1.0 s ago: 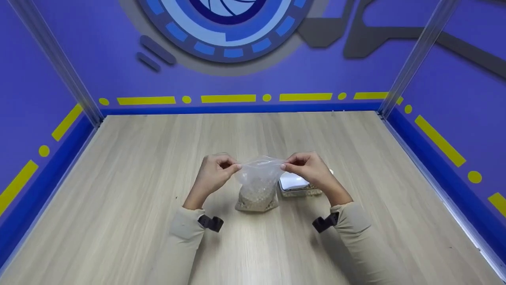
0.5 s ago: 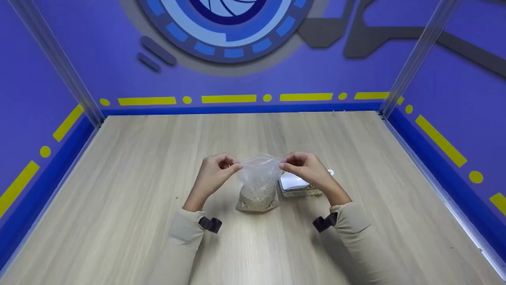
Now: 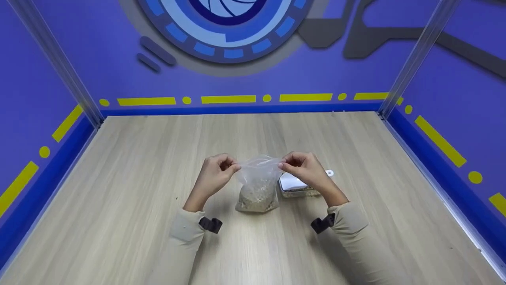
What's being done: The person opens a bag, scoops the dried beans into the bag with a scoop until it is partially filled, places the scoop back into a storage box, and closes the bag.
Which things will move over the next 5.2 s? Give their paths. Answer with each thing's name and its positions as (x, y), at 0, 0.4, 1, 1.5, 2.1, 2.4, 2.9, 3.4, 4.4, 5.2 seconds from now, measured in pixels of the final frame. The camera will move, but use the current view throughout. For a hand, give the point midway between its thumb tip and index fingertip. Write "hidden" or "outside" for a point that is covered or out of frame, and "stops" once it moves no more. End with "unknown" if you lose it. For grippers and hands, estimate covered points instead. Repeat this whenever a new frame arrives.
left hand: (241, 170) (246, 170) (247, 170) (251, 171) (251, 171) (254, 171) (253, 171) (254, 172) (248, 172) (245, 168)
right hand: (282, 168) (280, 169) (280, 169) (277, 170) (276, 170) (272, 171) (271, 171) (268, 171) (259, 171) (269, 168)

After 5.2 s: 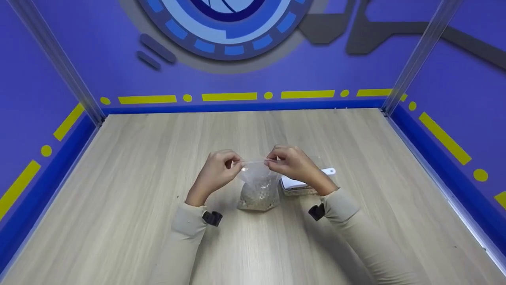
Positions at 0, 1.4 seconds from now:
clear zip bag of dried beans: (259, 186) (251, 175)
left hand: (246, 167) (234, 149)
right hand: (270, 167) (273, 151)

